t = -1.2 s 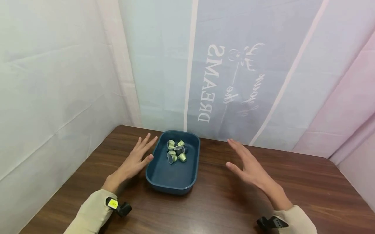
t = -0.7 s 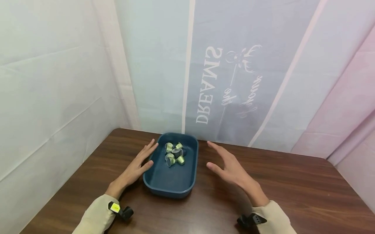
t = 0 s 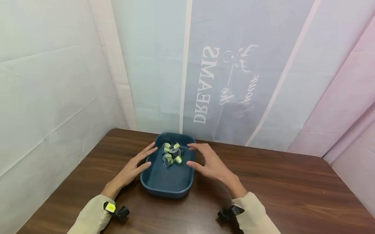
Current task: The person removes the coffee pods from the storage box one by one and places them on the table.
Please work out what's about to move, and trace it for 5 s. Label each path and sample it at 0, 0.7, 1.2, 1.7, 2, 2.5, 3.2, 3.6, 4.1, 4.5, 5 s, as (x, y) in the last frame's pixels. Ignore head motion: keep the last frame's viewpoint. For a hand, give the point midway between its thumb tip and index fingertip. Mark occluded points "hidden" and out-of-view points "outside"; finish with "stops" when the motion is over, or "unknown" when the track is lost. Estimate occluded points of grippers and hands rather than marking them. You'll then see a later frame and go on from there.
green coffee pod with silver lid: (178, 160) (178, 160) (178, 160) (176, 162) (175, 164) (175, 164) (175, 163) (178, 157) (183, 149) (186, 146) (190, 143)
right hand: (190, 156) (180, 156) (178, 158) (178, 164) (177, 166) (176, 169) (177, 166) (179, 161) (184, 152) (188, 149) (192, 146)

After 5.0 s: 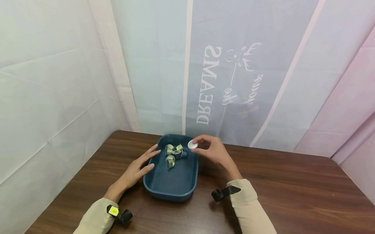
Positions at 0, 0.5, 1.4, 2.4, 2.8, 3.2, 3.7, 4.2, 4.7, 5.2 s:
green coffee pod with silver lid: (193, 145) (199, 142) (208, 142) (210, 148) (209, 151) stops
right hand: (194, 148) (201, 145) (211, 145) (213, 152) (212, 154) (212, 155) (212, 155) (212, 153) (213, 143) (203, 143)

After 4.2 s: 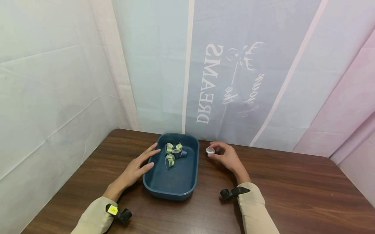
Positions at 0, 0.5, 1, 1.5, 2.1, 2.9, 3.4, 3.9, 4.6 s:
right hand: (212, 153) (214, 142) (203, 142) (189, 147) (174, 159) (171, 163) (170, 165) (170, 167) (170, 171)

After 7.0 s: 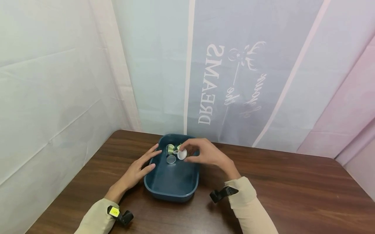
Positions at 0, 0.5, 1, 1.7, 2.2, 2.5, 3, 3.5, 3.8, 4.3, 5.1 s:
green coffee pod with silver lid: (182, 154) (194, 146) (208, 141) (224, 140) (225, 145) (224, 149) (223, 153) stops
right hand: (184, 157) (196, 149) (211, 144) (227, 143) (228, 148) (227, 152) (226, 157) (226, 157) (226, 158) (227, 158) (229, 149)

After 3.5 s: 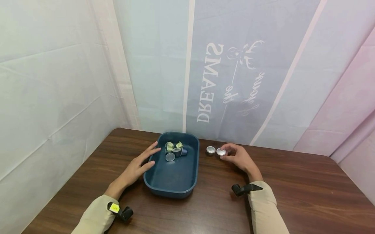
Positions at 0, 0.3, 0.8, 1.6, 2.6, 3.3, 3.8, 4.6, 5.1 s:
right hand: (224, 155) (224, 155) (225, 156) (227, 146) (196, 147) (181, 151) (178, 154) (173, 156) (174, 157)

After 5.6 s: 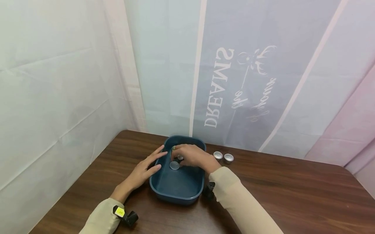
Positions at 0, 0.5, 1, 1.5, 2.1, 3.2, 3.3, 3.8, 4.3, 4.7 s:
green coffee pod with silver lid: (175, 165) (172, 166) (172, 167) (172, 167) (172, 163) (197, 147) (200, 147) (216, 148) (229, 150) (240, 147)
right hand: (177, 166) (173, 169) (173, 170) (173, 169) (173, 164) (201, 148) (203, 149) (220, 151) (233, 152) (244, 150)

